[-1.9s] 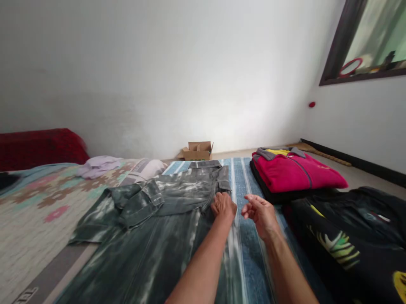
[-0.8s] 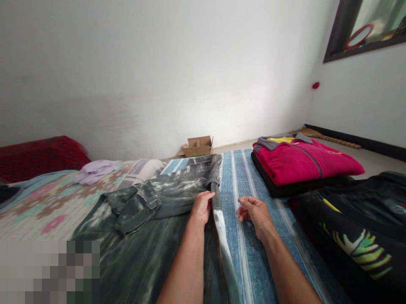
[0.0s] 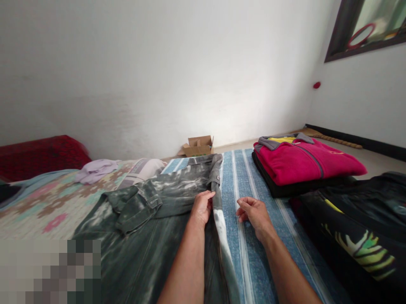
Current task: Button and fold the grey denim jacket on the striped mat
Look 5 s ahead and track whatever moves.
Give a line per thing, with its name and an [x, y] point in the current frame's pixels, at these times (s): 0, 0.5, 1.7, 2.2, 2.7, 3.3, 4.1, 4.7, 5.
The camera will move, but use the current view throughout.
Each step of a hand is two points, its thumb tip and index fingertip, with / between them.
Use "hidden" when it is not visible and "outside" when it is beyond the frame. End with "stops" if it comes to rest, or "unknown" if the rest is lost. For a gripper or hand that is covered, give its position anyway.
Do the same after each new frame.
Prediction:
left hand: [217, 194]/[212, 196] [219, 194]/[214, 196] [220, 196]/[219, 198] [220, 196]/[221, 197] [220, 196]/[221, 197] [221, 195]/[221, 197] [221, 195]/[221, 197] [222, 199]/[222, 200] [223, 200]/[222, 201]
right hand: [236, 199]/[238, 205] [236, 200]/[238, 206] [225, 182]/[227, 179] [221, 180]/[223, 183] [222, 181]/[224, 183] [222, 181]/[224, 180] [222, 181]/[224, 181] [222, 183]/[226, 185] [224, 184]/[228, 187]

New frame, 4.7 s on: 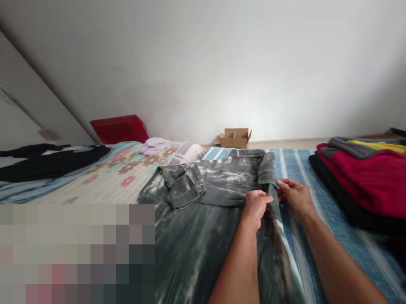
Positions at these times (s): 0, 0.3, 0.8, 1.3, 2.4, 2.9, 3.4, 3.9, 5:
right hand: [275, 180]/[277, 184] [276, 182]/[278, 186] [279, 182]/[279, 187] [282, 180]/[279, 184] [280, 181]/[280, 184] [279, 182]/[280, 179] [277, 185]/[274, 178] [281, 182]/[276, 179] [284, 179]/[282, 179]

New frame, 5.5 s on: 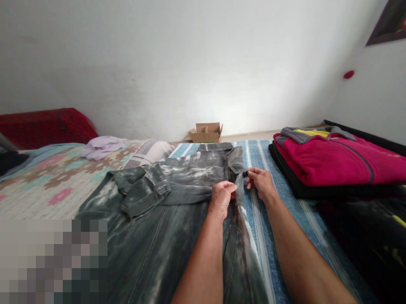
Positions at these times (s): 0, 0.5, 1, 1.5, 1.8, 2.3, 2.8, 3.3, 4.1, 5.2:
left hand: [238, 187]/[237, 189] [239, 190]/[243, 191] [244, 193]/[244, 184] [244, 193]/[240, 183] [237, 192]/[238, 184] [235, 173]/[239, 174] [236, 165]/[238, 160] [234, 158]/[234, 156] [235, 154]/[234, 152] [232, 171]/[237, 170]
right hand: [247, 172]/[245, 172] [244, 173]/[247, 178] [243, 179]/[243, 176] [242, 177]/[242, 175] [238, 179]/[234, 177] [237, 180]/[231, 174] [239, 179]/[233, 177] [240, 178]/[235, 179] stops

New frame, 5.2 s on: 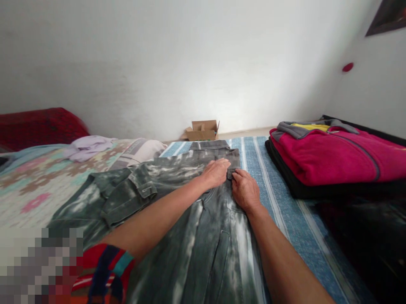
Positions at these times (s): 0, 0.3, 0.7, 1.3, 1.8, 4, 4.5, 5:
grey denim jacket: [169, 216] [169, 220] [162, 228] [148, 254] [138, 267] [132, 274] [127, 284] [128, 276]
left hand: [225, 171]/[230, 170] [241, 253]/[234, 219] [247, 299]/[238, 241] outside outside outside outside outside
right hand: [234, 180]/[230, 179] [236, 181]/[232, 178] [237, 181]/[233, 179] [230, 220]/[232, 202] [251, 224]/[249, 215] [245, 232]/[247, 236] [244, 244]/[246, 247] [246, 245]/[247, 244]

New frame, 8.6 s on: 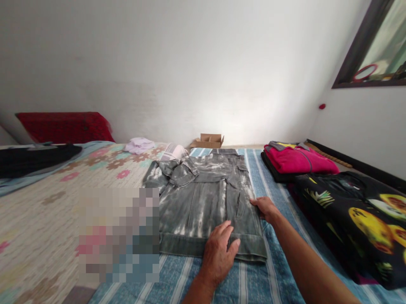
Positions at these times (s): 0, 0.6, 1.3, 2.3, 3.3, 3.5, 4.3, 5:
left hand: [235, 241]/[235, 228] [236, 241]/[235, 228] [237, 241]/[236, 227] [237, 252]/[237, 228] [231, 243]/[238, 240] [231, 243]/[238, 240] [231, 243]/[238, 248] [235, 252]/[238, 251]
right hand: [249, 199]/[250, 205] [249, 199]/[249, 203] [250, 200]/[251, 205] [253, 240]/[262, 221] [270, 254]/[258, 240] [270, 256]/[258, 242] [270, 257]/[262, 256] [258, 248]/[260, 261]

